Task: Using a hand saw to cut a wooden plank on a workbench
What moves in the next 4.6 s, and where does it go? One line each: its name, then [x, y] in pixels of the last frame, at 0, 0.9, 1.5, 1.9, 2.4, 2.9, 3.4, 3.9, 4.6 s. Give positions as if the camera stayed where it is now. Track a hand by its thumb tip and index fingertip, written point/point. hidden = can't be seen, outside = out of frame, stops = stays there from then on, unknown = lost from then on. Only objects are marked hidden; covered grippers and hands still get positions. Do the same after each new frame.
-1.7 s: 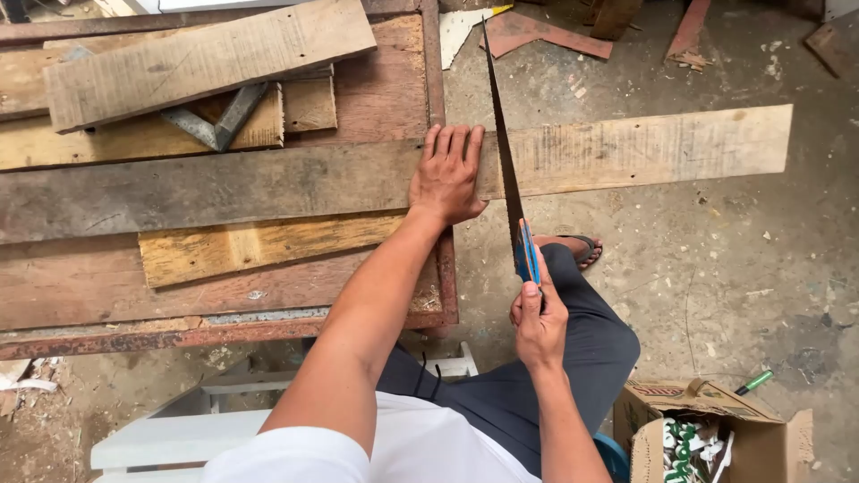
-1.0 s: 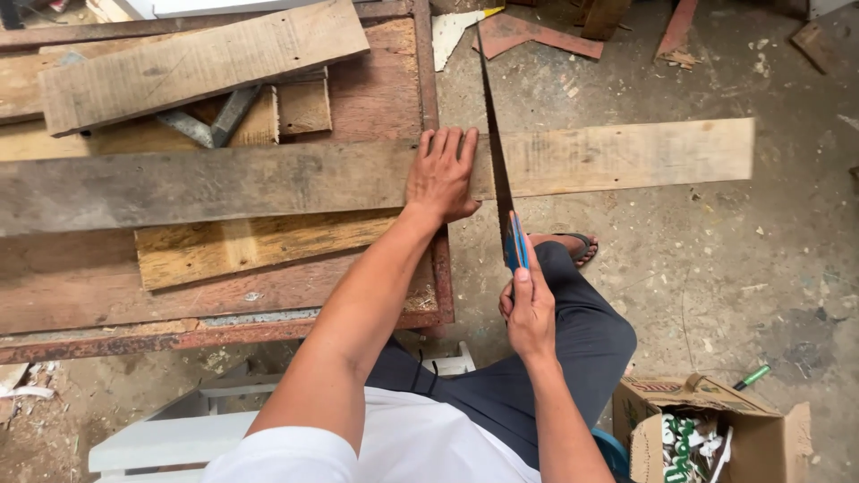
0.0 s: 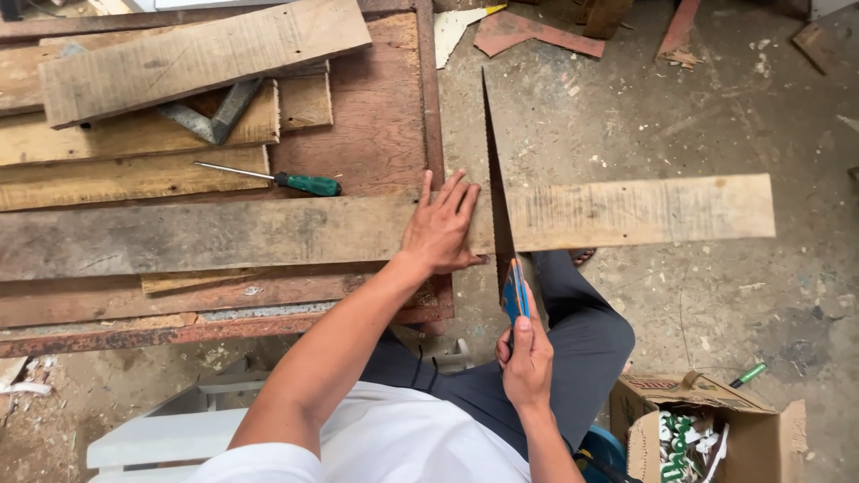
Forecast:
hand saw with blue handle: [503, 228] [489, 167] [503, 261] [480, 112] [504, 264] [489, 158] [498, 231] [487, 149] [487, 144]
long weathered wooden plank: [380, 228] [372, 176] stops
left hand: [482, 261]/[477, 184] [470, 208]/[464, 131] [477, 200]/[464, 123] [476, 201]/[463, 123] [475, 198]/[465, 123] [463, 199]/[464, 129] [465, 201]/[463, 129] [464, 198]/[465, 129] [474, 200]/[465, 124]
right hand: [522, 320]/[525, 284] [511, 254]/[509, 224] [523, 365]/[530, 333] [495, 184]/[498, 163] [521, 370]/[529, 338] [504, 244]/[501, 227] [513, 323]/[512, 293] [503, 224]/[504, 200] [502, 227]/[496, 256]

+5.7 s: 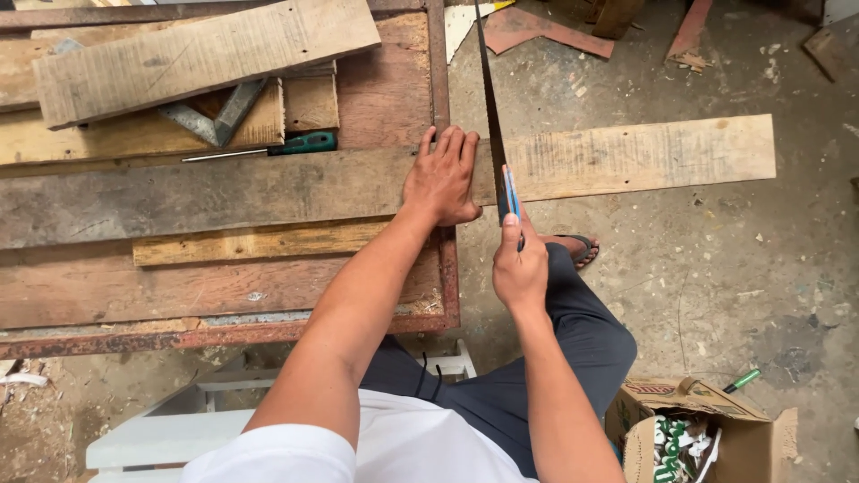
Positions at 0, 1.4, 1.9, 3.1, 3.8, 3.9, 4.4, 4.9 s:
hand saw with blue handle: [495, 137] [498, 163] [503, 213] [497, 155] [495, 155] [494, 150] [512, 292] [496, 144]
right hand: [514, 216]/[511, 205] [517, 254]/[527, 220] [517, 320]/[526, 279] [510, 230]/[516, 197] [505, 233]/[513, 201] [504, 228]/[512, 196] [529, 393]/[536, 359] [506, 214]/[514, 183]

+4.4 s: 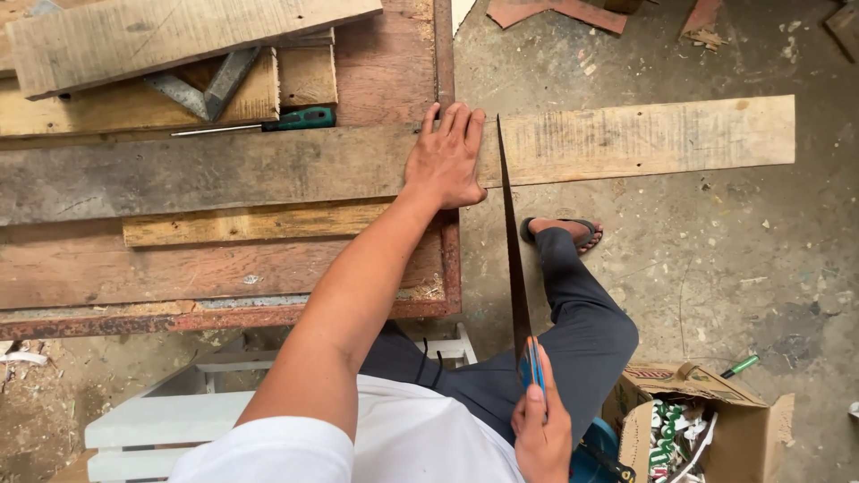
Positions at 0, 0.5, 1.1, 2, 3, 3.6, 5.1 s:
hand saw with blue handle: [517, 279] [505, 123] [514, 262] [511, 198] [515, 249] [520, 149] [528, 240]
right hand: [533, 383]/[541, 348] [514, 198]/[523, 165] [531, 372]/[533, 336] [520, 279]/[525, 240] [529, 350]/[530, 314] [544, 219]/[541, 190] [550, 342]/[551, 300]

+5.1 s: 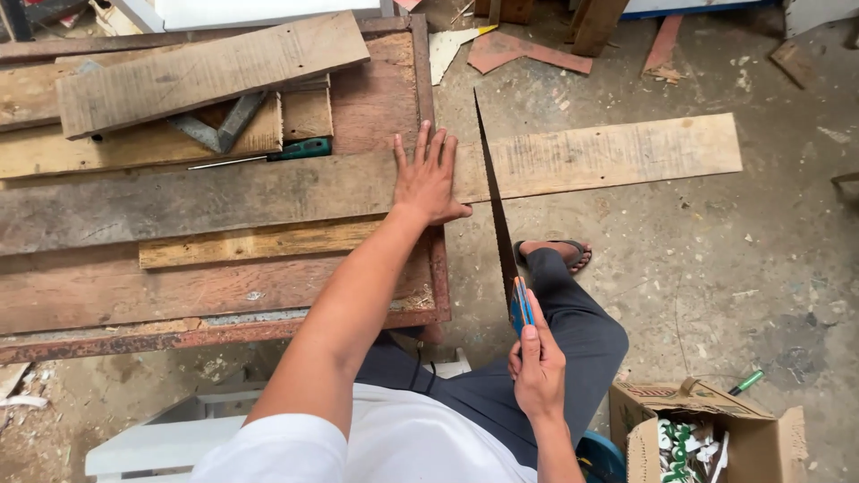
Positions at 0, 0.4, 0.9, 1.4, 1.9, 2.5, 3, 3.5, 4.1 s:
hand saw with blue handle: [503, 239] [494, 237] [496, 267] [477, 142] [497, 268] [469, 126] [477, 160] [498, 264] [475, 148]
right hand: [530, 329]/[529, 293] [521, 319]/[520, 285] [519, 358]/[523, 325] [495, 207]/[495, 180] [520, 361]/[518, 330] [482, 186]/[496, 149] [489, 240]/[498, 212] [521, 383]/[531, 343] [492, 232]/[502, 206]

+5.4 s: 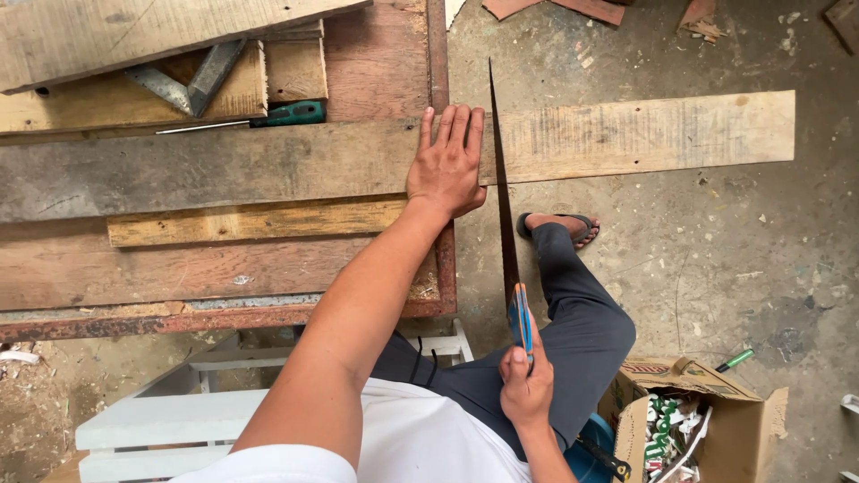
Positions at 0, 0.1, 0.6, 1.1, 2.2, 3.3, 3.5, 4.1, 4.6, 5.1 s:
hand saw with blue handle: [506, 231] [505, 215] [503, 152] [506, 216] [504, 158] [498, 108] [503, 159] [502, 142] [495, 96] [498, 101]
right hand: [518, 349]/[528, 312] [514, 329]/[526, 293] [505, 256]/[515, 227] [513, 330]/[518, 293] [509, 264]/[519, 231] [506, 210]/[515, 183] [511, 265]/[520, 232] [514, 241]/[518, 213] [515, 126]/[521, 92] [518, 170]/[515, 145]

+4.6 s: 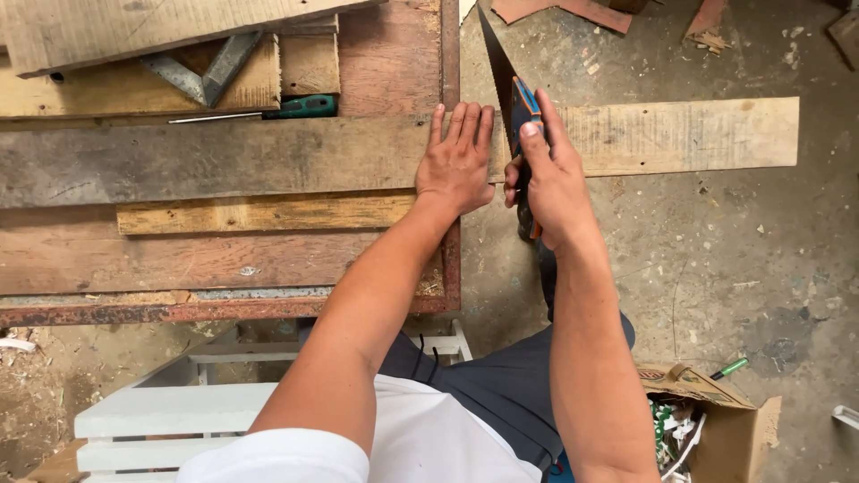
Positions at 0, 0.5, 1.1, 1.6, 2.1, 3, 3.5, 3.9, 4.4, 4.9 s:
hand saw with blue handle: [510, 97] [512, 102] [518, 242] [513, 144] [514, 132] [514, 165] [514, 139] [513, 206] [517, 170] [527, 239]
left hand: [480, 186]/[489, 110] [479, 181]/[490, 109] [496, 185]/[492, 107] [483, 188]/[491, 111] [482, 184]/[491, 109] [483, 187]/[490, 111] [485, 194]/[492, 117] [489, 197]/[492, 116] [496, 192]/[494, 112] [499, 193]/[495, 111]
right hand: [529, 126]/[536, 93] [530, 170]/[526, 145] [536, 364]/[539, 321] [523, 245]/[526, 216] [525, 223]/[539, 186] [521, 252]/[521, 225] [527, 224]/[522, 206] [516, 304]/[512, 276] [527, 258]/[524, 222] [545, 364]/[559, 314]

